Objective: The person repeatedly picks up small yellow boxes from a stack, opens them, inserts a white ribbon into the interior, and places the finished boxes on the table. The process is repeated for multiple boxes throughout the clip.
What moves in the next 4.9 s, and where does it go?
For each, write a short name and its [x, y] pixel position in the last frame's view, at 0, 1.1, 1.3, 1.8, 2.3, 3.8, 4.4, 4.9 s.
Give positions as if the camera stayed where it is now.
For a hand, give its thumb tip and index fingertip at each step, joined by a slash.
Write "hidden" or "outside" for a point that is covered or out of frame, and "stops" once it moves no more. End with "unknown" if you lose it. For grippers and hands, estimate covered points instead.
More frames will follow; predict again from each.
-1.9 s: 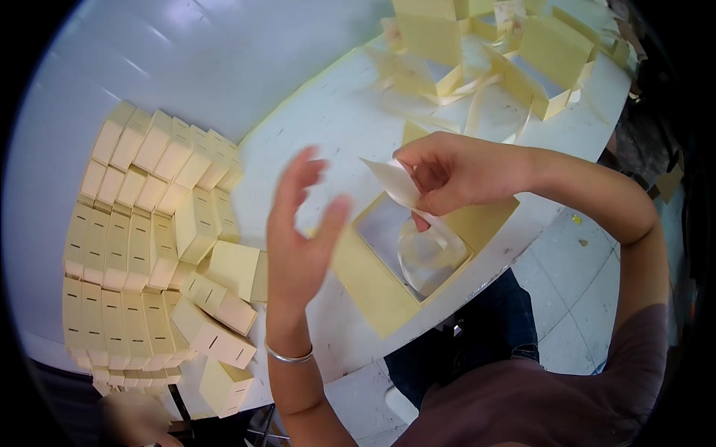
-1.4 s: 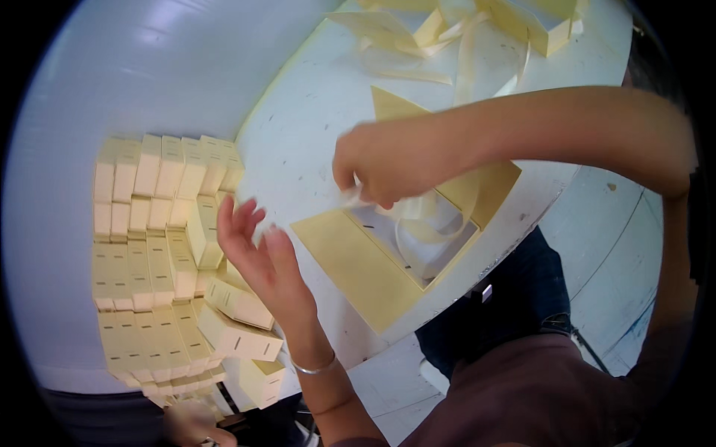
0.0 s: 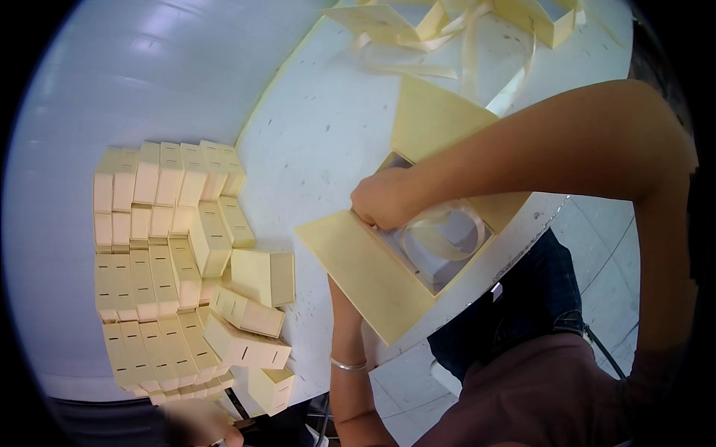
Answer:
white satin ribbon: [442, 229] [382, 224] [381, 220] [390, 202] [394, 256] [410, 223] stops
left hand: [357, 254]/[356, 243] [363, 331]/[318, 303] [407, 328]/[356, 280] [401, 314]/[371, 268] [388, 316]/[335, 287] [426, 292]/[407, 274] [430, 285]/[410, 265] [433, 282]/[413, 263]
right hand: [385, 219]/[383, 223] [448, 234]/[439, 238] [458, 225]/[455, 229] [458, 217]/[445, 219] [423, 238]/[421, 227] [473, 251]/[448, 260] [471, 256]/[449, 264] [462, 255]/[457, 255]

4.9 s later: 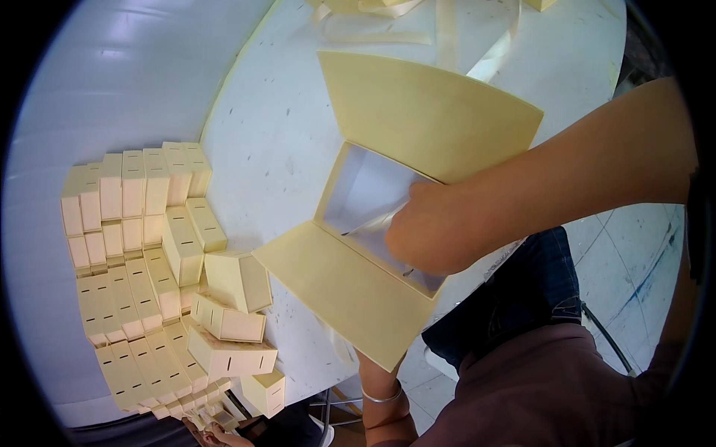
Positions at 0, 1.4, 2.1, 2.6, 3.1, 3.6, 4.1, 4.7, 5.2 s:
yellow gift box: [386, 212] outside outside stops
white satin ribbon: [376, 221] [414, 127] [375, 195] stops
yellow gift box: [238, 280] [238, 280] [230, 287] [270, 257] [310, 237] [344, 243] [343, 289] [374, 250] [385, 267]
white satin ribbon: hidden hidden hidden hidden hidden hidden hidden [378, 254] [364, 227]
left hand: [413, 278]/[389, 258] [381, 222]/[389, 214] [290, 278]/[245, 268] [247, 258]/[225, 257] [267, 264]/[245, 232] [311, 233]/[288, 237] [247, 244]/[267, 254] [248, 257]/[268, 260] [260, 243]/[286, 249]
right hand: [443, 251]/[438, 250] [536, 36]/[541, 32] [518, 64]/[489, 36] [343, 266]/[296, 242] [364, 175]/[365, 219] [427, 222]/[388, 199] [438, 305]/[417, 265] [497, 172]/[468, 162] [427, 286]/[413, 266]

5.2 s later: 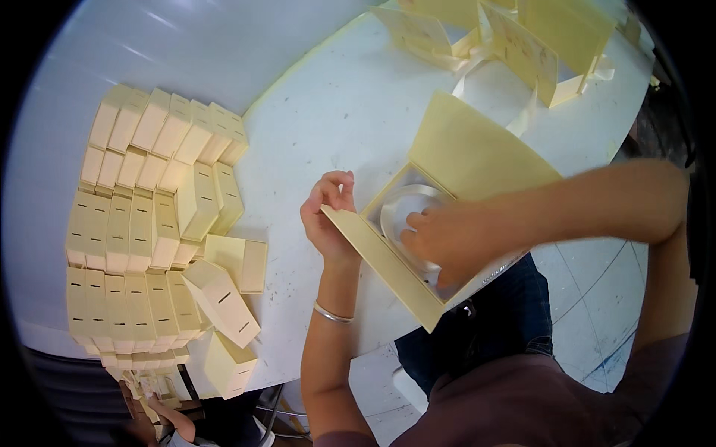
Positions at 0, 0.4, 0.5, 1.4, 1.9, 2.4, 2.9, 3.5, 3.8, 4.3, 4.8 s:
yellow gift box: [431, 229] [445, 228] [445, 228] [445, 228] [445, 228] [445, 228] [413, 255] [418, 253] [416, 254] [392, 244] [392, 244]
white satin ribbon: [401, 212] [415, 210] [406, 171] [411, 158] [384, 120] [381, 192] [417, 295] [410, 302] [414, 299] [483, 171] [406, 132]
left hand: [312, 193]/[333, 207] [300, 172]/[311, 136] [337, 121]/[345, 92] [408, 164]/[397, 113] [375, 172]/[369, 165] [357, 201]/[349, 190] [368, 269]/[339, 237] [369, 243]/[350, 223] [365, 269]/[357, 254] [277, 288]/[277, 295] [287, 311]/[283, 321]
right hand: [443, 271]/[433, 254] [412, 186]/[402, 174] [414, 125]/[394, 115] [420, 117]/[432, 127] [417, 79]/[434, 82] [403, 181]/[394, 177] [405, 231]/[398, 231] [391, 238]/[387, 240] [387, 239]/[380, 242] [613, 90]/[599, 85] unknown

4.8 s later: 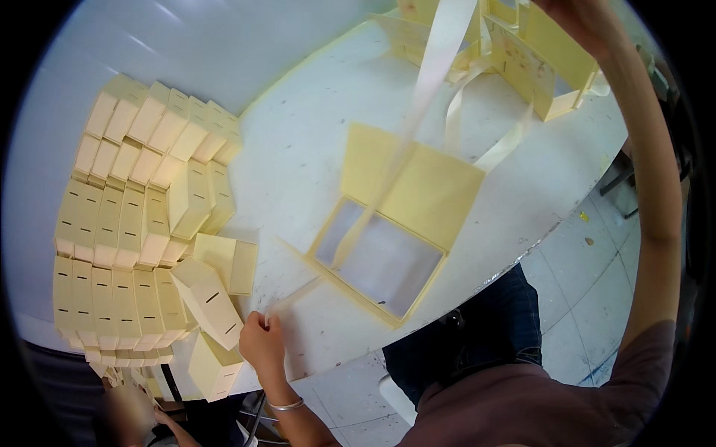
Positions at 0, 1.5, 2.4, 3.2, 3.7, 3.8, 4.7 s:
yellow gift box: [380, 248] [367, 256] [375, 251] [382, 236] [386, 238] [411, 214] [542, 81]
white satin ribbon: [408, 134] [460, 188] [463, 190] [413, 220] [300, 301] [318, 298] [425, 143]
yellow gift box: [208, 302] [208, 302] [208, 302] [208, 302] [208, 302] [208, 302] [200, 281]
left hand: [276, 312]/[271, 323] [372, 337]/[358, 321] [378, 333]/[356, 313] [315, 263]/[307, 262] [261, 358]/[258, 364] [271, 361]/[267, 366] [230, 299]/[168, 287]

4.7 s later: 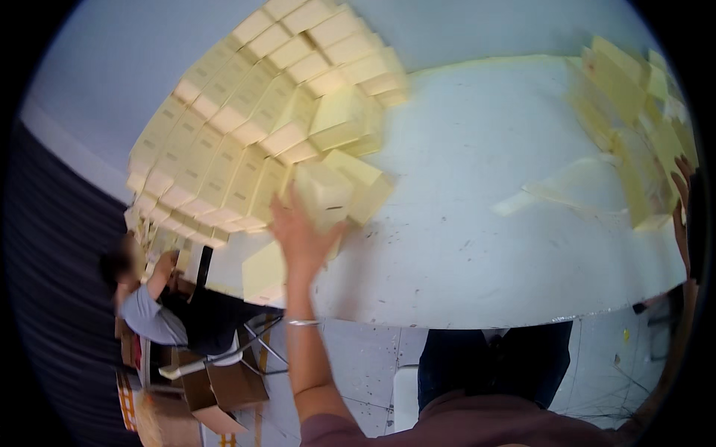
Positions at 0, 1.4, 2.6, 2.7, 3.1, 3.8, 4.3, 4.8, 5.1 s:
yellow gift box: [322, 196] [546, 286] [556, 275] stops
white satin ribbon: hidden hidden [559, 306] [559, 307] [586, 253] [624, 180] [593, 208] [590, 193] [566, 202]
left hand: [338, 225]/[287, 185] [524, 303]/[532, 257] [497, 294]/[506, 280] [497, 288]/[502, 270] [553, 263]/[567, 208] [619, 233]/[616, 237] [598, 190]/[606, 207] [485, 168]/[483, 138] [473, 265]/[470, 245]
right hand: [678, 201]/[673, 174] [576, 260]/[587, 219] [555, 272]/[548, 269] [554, 273]/[548, 271] [614, 231]/[615, 230] [662, 121]/[659, 133] [583, 255]/[574, 246] [571, 266]/[569, 268] [553, 260]/[545, 264]

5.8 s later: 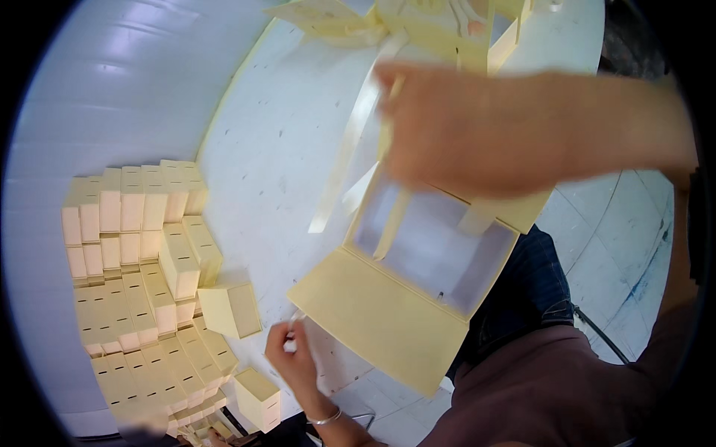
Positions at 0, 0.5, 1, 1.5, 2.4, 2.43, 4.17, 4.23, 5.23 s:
yellow gift box: [425, 246] [425, 246] [425, 246] [425, 246] [392, 257] [392, 257] outside outside outside
white satin ribbon: [392, 223] [441, 120] [338, 245] [335, 278] [395, 144] [394, 144] [434, 126] stops
left hand: [298, 324]/[297, 327] [282, 360]/[271, 355] [383, 294]/[403, 267] [337, 304]/[331, 298] [403, 335]/[391, 331] [402, 334]/[391, 330] [420, 430]/[408, 396] outside outside
right hand: [435, 162]/[432, 160] outside [267, 212]/[267, 203] [262, 275]/[285, 248] [455, 294]/[458, 292] [453, 295]/[455, 294] [507, 61]/[507, 36] [505, 49]/[501, 18] [303, 281]/[268, 275]

